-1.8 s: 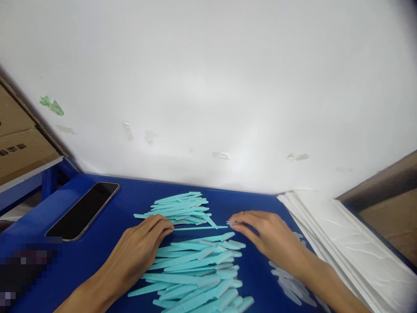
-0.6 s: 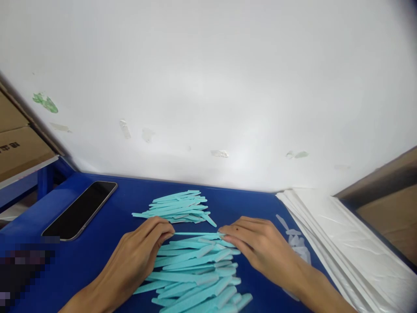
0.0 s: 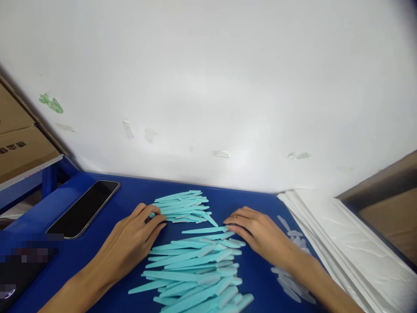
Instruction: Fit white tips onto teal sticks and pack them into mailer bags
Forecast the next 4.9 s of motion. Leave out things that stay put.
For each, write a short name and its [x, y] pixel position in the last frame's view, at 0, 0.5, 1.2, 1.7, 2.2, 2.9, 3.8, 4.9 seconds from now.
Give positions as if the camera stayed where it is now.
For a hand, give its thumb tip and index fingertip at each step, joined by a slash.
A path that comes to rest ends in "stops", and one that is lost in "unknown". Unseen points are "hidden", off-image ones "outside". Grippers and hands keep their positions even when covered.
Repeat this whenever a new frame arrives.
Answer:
teal plastic stick: hidden hidden [180, 215] [197, 234] [198, 242] [195, 255] [213, 225] hidden
translucent white tip: hidden [296, 214] [263, 204] [226, 230] [225, 240] [209, 257] [229, 221] hidden
left hand: [162, 223]/[165, 221] [157, 222]/[165, 220] [161, 224]/[166, 222] [172, 243]/[185, 231] [165, 251]/[186, 241] [167, 262]/[191, 254] [166, 230]/[176, 223] [160, 219]/[165, 213]
right hand: [230, 225]/[224, 226] [288, 216]/[290, 216] [268, 208]/[262, 208] [230, 233]/[222, 232] [224, 234]/[225, 245] [209, 259]/[206, 259] [229, 227]/[224, 221] [270, 217]/[264, 214]

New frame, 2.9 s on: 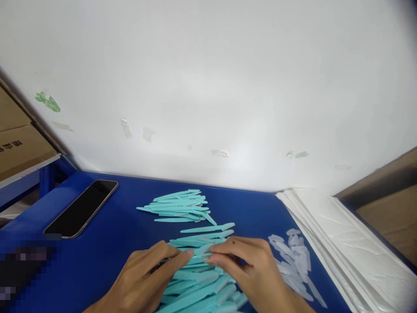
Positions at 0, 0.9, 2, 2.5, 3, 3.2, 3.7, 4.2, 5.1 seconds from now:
teal plastic stick: [194, 254] [212, 224] hidden hidden hidden hidden hidden hidden hidden
translucent white tip: [207, 256] [228, 220] hidden hidden hidden hidden hidden hidden hidden
teal plastic stick: hidden hidden hidden hidden [180, 218] [188, 224] [204, 230] [203, 233] [208, 237]
translucent white tip: hidden hidden hidden [298, 220] [280, 217] [259, 210] [233, 222] [232, 232] [236, 234]
left hand: [166, 261]/[189, 252] [165, 229]/[175, 222] [159, 218]/[164, 212] [160, 219]/[164, 214] [164, 223]/[171, 219] [167, 229]/[176, 226] [170, 233]/[182, 231] [172, 229]/[179, 231] [174, 236]/[179, 246]
right hand: [207, 257]/[205, 258] [228, 226]/[223, 219] [269, 216]/[263, 213] [303, 228]/[295, 225] [286, 218]/[283, 221] [262, 208]/[251, 200] [237, 225]/[240, 228] [240, 234]/[243, 244] [248, 237]/[237, 242]

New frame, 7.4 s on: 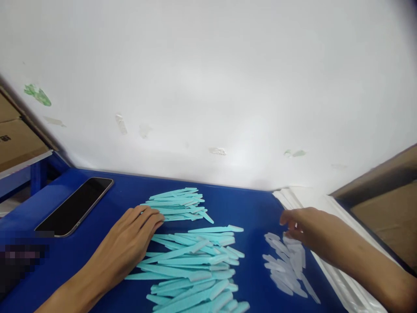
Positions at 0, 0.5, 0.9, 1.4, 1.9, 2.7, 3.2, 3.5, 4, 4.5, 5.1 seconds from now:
teal plastic stick: [175, 218] [181, 224] [194, 229] [194, 236] [192, 248] [190, 229] stops
translucent white tip: hidden [267, 231] [234, 225] [222, 235] [209, 249] [211, 230] stops
teal plastic stick: hidden hidden hidden hidden hidden hidden [176, 216] [176, 220] [191, 228] [193, 251] [194, 255]
translucent white tip: hidden hidden hidden hidden hidden hidden hidden [269, 241] [244, 219] [211, 252] [208, 255]
left hand: [156, 224]/[163, 221] [162, 230]/[169, 219] [165, 235]/[174, 228] [168, 242]/[179, 235] [169, 250]/[181, 246] [157, 221]/[164, 216] [156, 219]/[160, 216] [156, 219]/[159, 218] [161, 236]/[173, 227] [163, 260]/[187, 251] [172, 258]/[188, 250]
right hand: [287, 229]/[279, 226] [276, 230]/[274, 235] [242, 224]/[235, 225] [229, 239]/[218, 239] [221, 247]/[208, 248] [219, 232]/[210, 228] [281, 234]/[273, 230] [277, 241]/[272, 242] [247, 220]/[241, 221] [221, 257]/[205, 253] [217, 256]/[207, 262]

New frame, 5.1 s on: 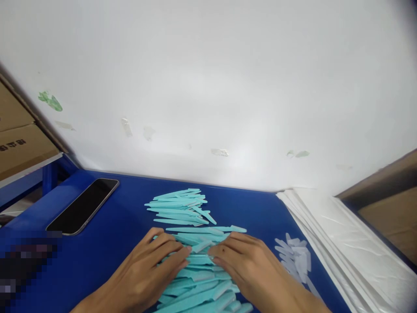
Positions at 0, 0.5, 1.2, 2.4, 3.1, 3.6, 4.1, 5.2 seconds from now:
teal plastic stick: hidden [180, 222] [181, 221] [200, 229] [202, 242] hidden hidden hidden
translucent white tip: hidden hidden [268, 253] [232, 231] [223, 245] hidden hidden hidden
teal plastic stick: hidden hidden hidden [184, 220] [184, 220] [184, 220] [183, 217] [205, 231]
translucent white tip: hidden hidden hidden hidden hidden hidden [269, 262] [236, 232]
left hand: [176, 257]/[191, 250] [163, 222]/[168, 223] [149, 224]/[168, 221] [164, 231]/[174, 226] [172, 248]/[186, 242] [164, 221]/[169, 218] [155, 222]/[167, 220] [165, 235]/[180, 232]
right hand: [220, 256]/[210, 262] [248, 235]/[244, 240] [278, 247]/[279, 259] [243, 238]/[230, 237] [231, 248]/[225, 254] [248, 243]/[242, 245] [287, 260]/[278, 268] [245, 236]/[232, 220]

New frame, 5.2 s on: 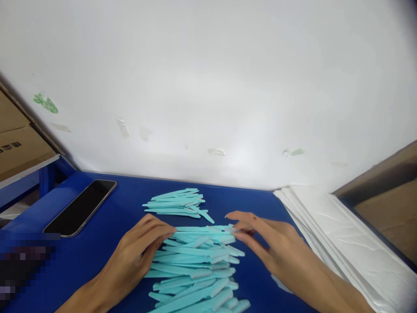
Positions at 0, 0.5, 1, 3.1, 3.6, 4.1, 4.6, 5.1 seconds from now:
teal plastic stick: [201, 230] [201, 234] [196, 246] hidden hidden hidden hidden hidden
translucent white tip: [232, 230] [228, 235] [216, 249] hidden hidden hidden hidden hidden
teal plastic stick: hidden hidden hidden [179, 204] [179, 205] [200, 229] [200, 228] [202, 235]
translucent white tip: hidden hidden hidden hidden [242, 228] [229, 234] [230, 228] [226, 239]
left hand: [163, 234]/[177, 231] [164, 238]/[180, 234] [168, 246]/[181, 246] [163, 206]/[170, 202] [159, 208]/[169, 204] [154, 235]/[182, 222] [156, 236]/[182, 224] [154, 241]/[185, 230]
right hand: [241, 234]/[228, 218] [236, 242]/[221, 228] [225, 251]/[213, 246] unknown

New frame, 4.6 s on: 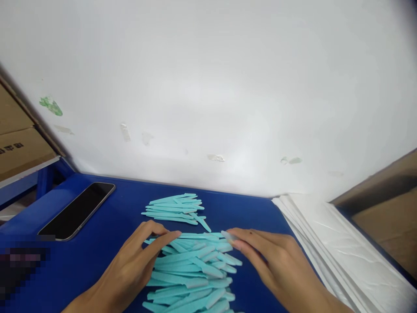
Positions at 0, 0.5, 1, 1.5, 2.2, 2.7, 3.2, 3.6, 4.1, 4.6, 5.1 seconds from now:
teal plastic stick: [198, 235] [199, 242] [198, 259] [193, 255] hidden hidden hidden hidden hidden hidden hidden
translucent white tip: [227, 236] [223, 247] [215, 265] hidden hidden hidden hidden hidden hidden hidden hidden
teal plastic stick: hidden hidden hidden hidden [174, 214] [177, 215] [201, 235] [198, 247] [198, 262] [193, 265] hidden
translucent white tip: hidden hidden hidden hidden [274, 283] [257, 251] [232, 239] [225, 249] [216, 263] hidden hidden
left hand: [153, 242]/[180, 231] [151, 247]/[182, 237] [154, 261]/[187, 253] [164, 245]/[182, 240] [160, 220]/[164, 216] [160, 221]/[165, 219] [168, 241]/[182, 232] [170, 253]/[182, 244] [170, 265]/[187, 253] [167, 246]/[180, 233] [161, 223]/[164, 221]
right hand: [237, 241]/[226, 239] [234, 248]/[224, 250] [220, 268]/[207, 263] [217, 261]/[212, 264] [284, 277]/[282, 282] [261, 243]/[252, 243] [235, 240]/[235, 245] [232, 249]/[230, 254] [222, 264]/[220, 272] [215, 268]/[211, 269] [279, 258]/[273, 259]

